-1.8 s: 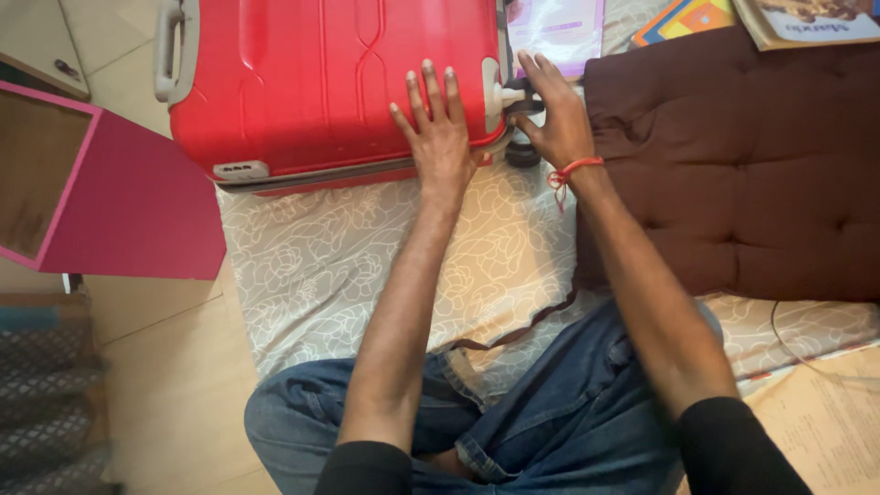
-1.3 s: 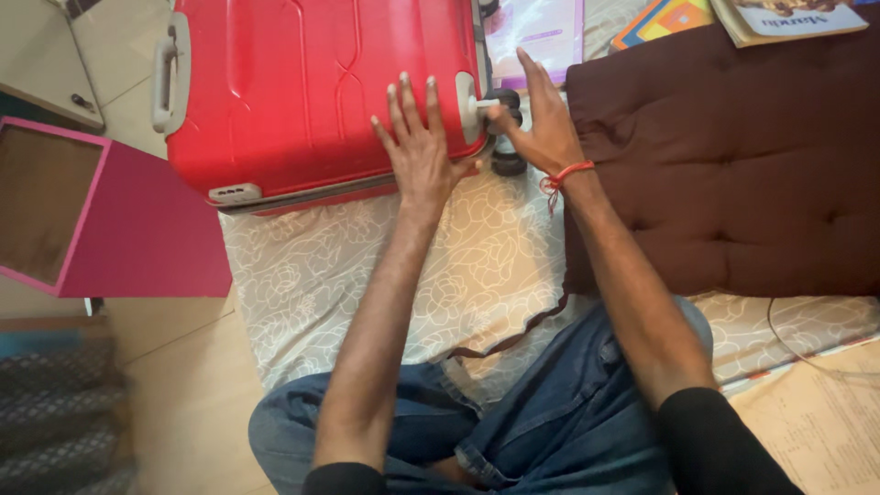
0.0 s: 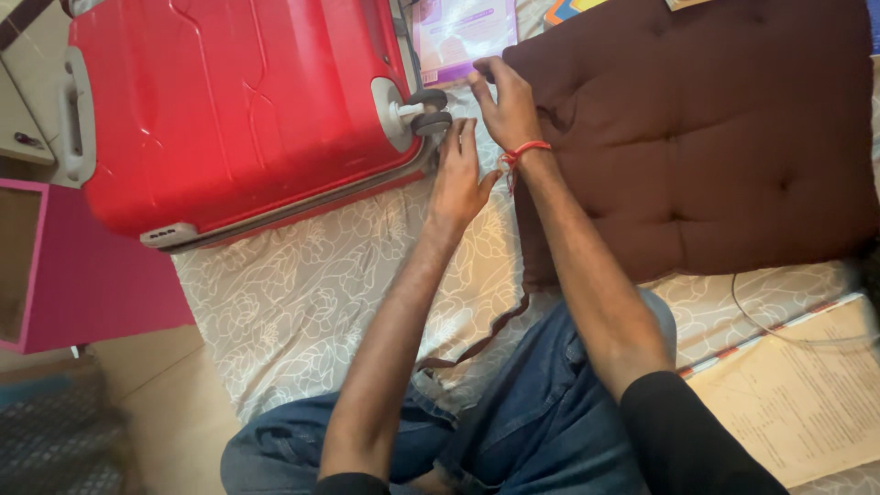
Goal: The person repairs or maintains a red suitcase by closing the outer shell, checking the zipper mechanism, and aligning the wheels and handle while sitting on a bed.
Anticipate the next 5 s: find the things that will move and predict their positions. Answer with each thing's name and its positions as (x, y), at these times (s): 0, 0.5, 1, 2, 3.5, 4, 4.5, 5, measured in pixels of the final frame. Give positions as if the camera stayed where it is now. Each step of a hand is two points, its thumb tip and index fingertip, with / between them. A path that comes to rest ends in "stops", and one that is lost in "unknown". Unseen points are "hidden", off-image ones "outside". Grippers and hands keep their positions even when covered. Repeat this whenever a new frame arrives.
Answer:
red hard-shell suitcase: (247, 110) (226, 119) (222, 124) (225, 120) (218, 107) (213, 116) stops
left hand: (498, 172)/(471, 119) (480, 156)/(444, 113) (443, 155)/(440, 148) (427, 127)/(405, 82) (425, 125)/(399, 95) (429, 126)/(398, 102) (430, 122)/(404, 98) (432, 136)/(402, 104)
right hand: (471, 71)/(476, 62) (442, 92)/(431, 66) (415, 108)/(413, 70) (423, 99)/(421, 78) (444, 146)/(446, 142) (442, 167)/(437, 161) (435, 180)/(431, 174) (422, 191)/(420, 185)

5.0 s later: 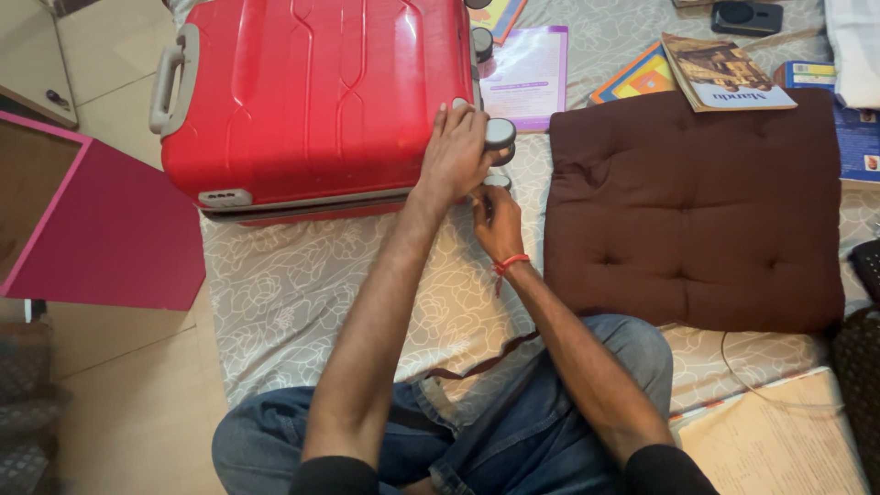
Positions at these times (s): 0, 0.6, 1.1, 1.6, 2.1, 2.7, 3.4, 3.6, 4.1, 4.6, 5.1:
red hard-shell suitcase: (322, 102) (327, 101) (332, 104) (331, 107) (327, 110) (328, 113) (324, 117) (325, 117) (325, 121) (326, 120) (333, 121)
left hand: (503, 152)/(483, 121) (422, 178)/(450, 121) (412, 193)/(413, 121) (410, 199)/(398, 121) (408, 199)/(391, 121) (374, 185)/(387, 122) (376, 185)/(385, 123) (383, 187)/(386, 124) (377, 183)/(386, 124) (367, 186)/(378, 129) (386, 203)/(377, 133)
right hand: (478, 200)/(478, 195) (470, 202)/(474, 195) (473, 205)/(475, 197) (471, 208)/(473, 200) (474, 205)/(475, 201) (459, 215)/(461, 206) (437, 222)/(442, 214) (437, 221)/(442, 214) (427, 226)/(432, 217) (427, 222)/(432, 212) (437, 217)/(441, 208)

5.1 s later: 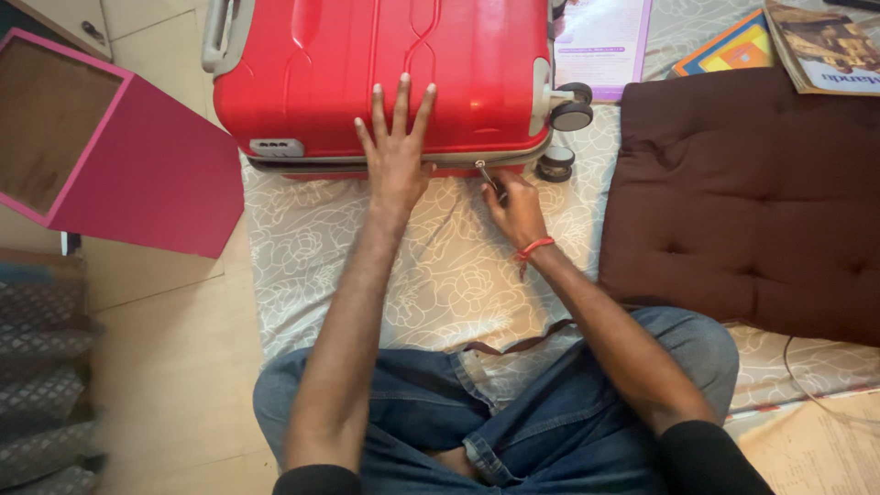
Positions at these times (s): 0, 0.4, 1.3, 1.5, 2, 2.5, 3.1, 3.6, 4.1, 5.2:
red hard-shell suitcase: (382, 71) (383, 73) (389, 61) (396, 57) (372, 65) (368, 84) (377, 84) (394, 99) (395, 88) (390, 74)
left hand: (429, 167)/(431, 87) (437, 173)/(431, 91) (414, 184)/(397, 112) (398, 184)/(362, 122) (350, 186)/(292, 156) (331, 169)/(273, 153) (304, 162)/(275, 151) (290, 159)/(286, 143) (271, 171)/(275, 151) (268, 175)/(277, 153)
right hand: (485, 185)/(489, 175) (485, 187)/(488, 175) (492, 177)/(496, 161) (486, 168)/(494, 148) (402, 166)/(405, 145) (322, 138)/(317, 116) (250, 101)/(247, 82) unknown

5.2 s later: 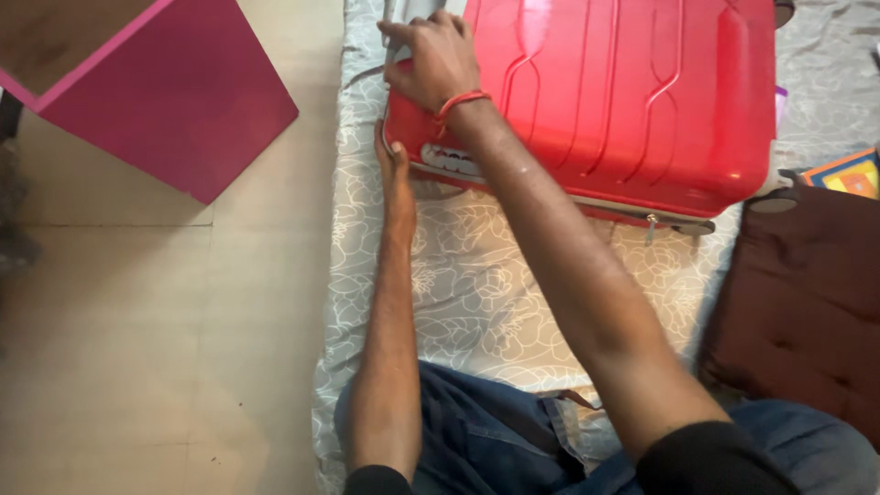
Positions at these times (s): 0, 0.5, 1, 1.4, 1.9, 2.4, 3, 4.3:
red hard-shell suitcase: (580, 96) (589, 108) (589, 108) (594, 104) (606, 108) (605, 105) (593, 118) (608, 113)
left hand: (395, 146)/(380, 118) (397, 133)/(384, 109) (391, 146)/(387, 119) (403, 173)/(394, 142) (418, 195)/(404, 164) (440, 203)/(405, 171) (446, 193)/(396, 163) (614, 277)/(599, 201)

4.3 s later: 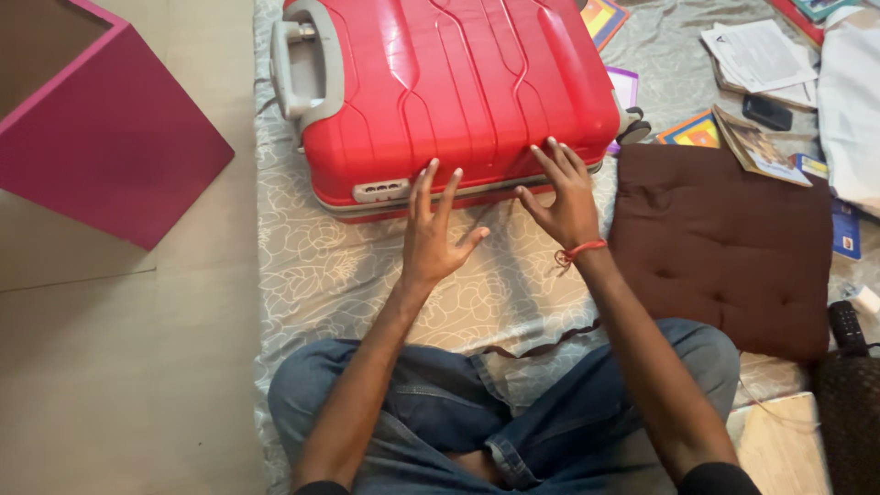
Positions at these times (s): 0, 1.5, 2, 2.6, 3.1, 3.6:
red hard-shell suitcase: (451, 99) (462, 84) stops
left hand: (489, 231)/(457, 170) (525, 187)/(526, 126) (512, 175)/(531, 108) (517, 176)/(537, 111) (495, 172)/(533, 113) (495, 172)/(528, 110)
right hand: (520, 192)/(535, 147) (541, 191)/(546, 179) (534, 193)/(548, 178) (553, 185)/(555, 183) (552, 187)/(552, 184) (538, 191)/(539, 187)

